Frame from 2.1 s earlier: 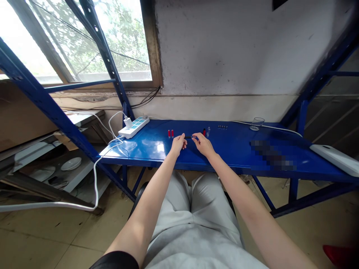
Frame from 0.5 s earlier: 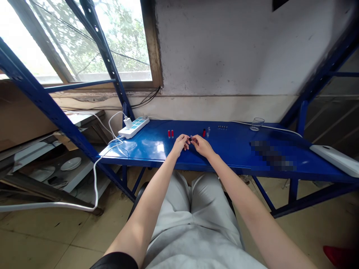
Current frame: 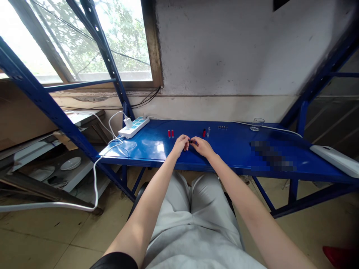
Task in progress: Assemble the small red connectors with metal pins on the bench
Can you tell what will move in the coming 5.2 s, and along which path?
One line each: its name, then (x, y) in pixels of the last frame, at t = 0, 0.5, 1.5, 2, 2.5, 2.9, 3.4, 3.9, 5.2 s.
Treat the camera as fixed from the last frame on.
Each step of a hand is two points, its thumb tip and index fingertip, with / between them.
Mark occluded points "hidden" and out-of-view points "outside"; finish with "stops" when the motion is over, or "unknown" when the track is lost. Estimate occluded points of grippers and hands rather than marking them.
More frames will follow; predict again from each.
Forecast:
small black connector: (191, 141) (199, 139) (204, 136) (204, 137) (204, 137) (204, 137) hidden hidden hidden
small red connector: (173, 134) (173, 134) (173, 134) (173, 134) (173, 134) (173, 134) (173, 134) (173, 134) (186, 135)
left hand: (189, 138)/(189, 139) (189, 139)/(188, 140) (190, 140)/(190, 142) (190, 140)/(190, 142) (189, 140)/(190, 142) (190, 140)/(190, 142) (190, 140)/(190, 142) (182, 137)/(179, 132) (183, 132)/(185, 132)
right hand: (191, 143)/(190, 142) (197, 141)/(199, 141) (204, 138)/(205, 138) (206, 139)/(207, 139) (206, 139)/(209, 139) (207, 140)/(210, 139) (199, 136)/(200, 140) (196, 137)/(196, 142) (195, 138)/(195, 141)

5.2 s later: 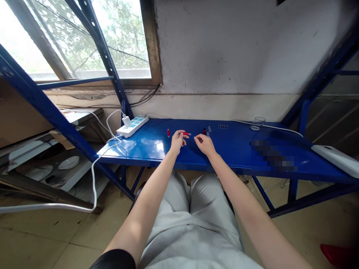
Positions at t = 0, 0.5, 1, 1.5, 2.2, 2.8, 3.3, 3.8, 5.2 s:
small red connector: (186, 134) (190, 136) (190, 136) (190, 137) (191, 137) (191, 140) (191, 140) (204, 138) (205, 137)
left hand: (183, 131)/(185, 131) (188, 135)/(190, 134) (189, 136)/(190, 134) (187, 135)/(189, 134) (190, 139)/(192, 137) (189, 139)/(190, 138) (189, 139)/(190, 137) (183, 136)/(185, 137) (184, 137)/(186, 138)
right hand: (195, 137)/(195, 141) (195, 136)/(195, 141) (196, 136)/(196, 140) (194, 138)/(193, 137) (193, 139)/(193, 138) (191, 142)/(190, 141) (191, 142)/(190, 142) (202, 139)/(203, 141) (204, 138)/(205, 140)

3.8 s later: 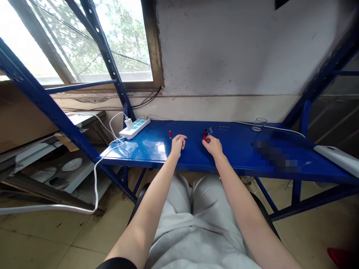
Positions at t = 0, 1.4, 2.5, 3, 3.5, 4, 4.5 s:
small red connector: (170, 134) (170, 134) (170, 134) (170, 134) (170, 134) (174, 134) (177, 133)
left hand: (185, 137)/(186, 138) (185, 139)/(187, 139) (185, 139)/(188, 140) (184, 138)/(186, 139) (161, 128)/(161, 125) (173, 129)/(170, 129) (174, 128)/(174, 133)
right hand: (203, 140)/(204, 142) (205, 139)/(206, 141) (208, 140)/(211, 141) (207, 140)/(211, 141) (214, 132)/(213, 134) (205, 135)/(204, 138) (202, 137)/(201, 140)

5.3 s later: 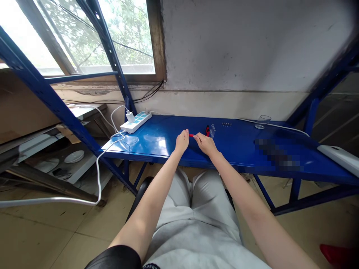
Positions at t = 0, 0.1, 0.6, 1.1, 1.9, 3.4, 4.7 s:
small red connector: (191, 135) (192, 135) (191, 134) (191, 134) (195, 134) (209, 135) (208, 137)
left hand: (188, 130)/(189, 138) (189, 130)/(189, 138) (186, 129)/(186, 137) (189, 130)/(188, 137) (195, 134)/(194, 135) (190, 135)/(189, 136) (200, 142)/(206, 134)
right hand: (195, 137)/(195, 140) (195, 137)/(195, 140) (196, 136)/(194, 136) (195, 137)/(194, 134) (197, 136)/(195, 134) (210, 138)/(212, 140) (210, 139)/(213, 140)

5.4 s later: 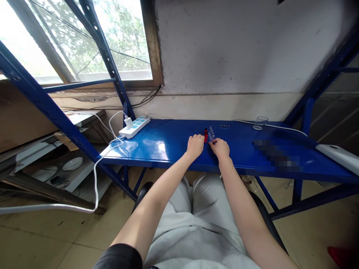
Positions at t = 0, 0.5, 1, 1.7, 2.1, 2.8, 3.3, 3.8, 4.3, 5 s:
small red connector: (205, 140) (201, 138) (200, 137) (202, 138) (199, 139) (192, 136) (172, 132) stops
clear tube with pin: (212, 140) (208, 139) (206, 139) (206, 141) (205, 143) (203, 141) (204, 141) (203, 141) (213, 137) (212, 139)
left hand: (203, 140)/(204, 140) (197, 138)/(198, 138) (196, 138)/(198, 136) (202, 140)/(204, 138) (202, 141)/(201, 139) (195, 137)/(194, 138) (174, 135)/(171, 135) (173, 136)/(172, 137) (172, 132)/(169, 131) (206, 142)/(208, 132)
right hand: (210, 142)/(212, 143) (207, 143)/(208, 144) (205, 144)/(206, 145) (204, 143)/(205, 144) (203, 143)/(203, 144) (202, 142)/(199, 140) (202, 142)/(199, 140) (202, 142)/(199, 140) (211, 139)/(210, 140) (213, 142)/(209, 142)

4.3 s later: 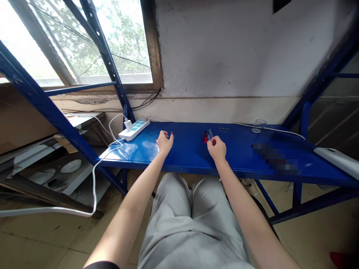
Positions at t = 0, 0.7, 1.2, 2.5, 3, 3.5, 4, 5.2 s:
small red connector: (205, 140) (205, 140) (205, 141) (194, 141) (193, 140) (192, 140) (193, 139) (192, 129)
clear tube with pin: hidden (211, 138) (211, 138) (211, 140) (201, 137) (199, 141) (200, 140) hidden
left hand: (172, 135)/(169, 134) (205, 145)/(208, 135) (203, 143)/(206, 138) (193, 140)/(192, 139) (192, 140)/(190, 140) (190, 139)/(189, 139) (191, 140)/(192, 138) (191, 129)/(191, 128)
right hand: (210, 142)/(210, 143) (213, 145)/(209, 145) (211, 145)/(208, 145) (211, 146)/(207, 144) (204, 143)/(203, 143) (204, 141)/(203, 142) (204, 141)/(203, 141) (205, 142)/(202, 139)

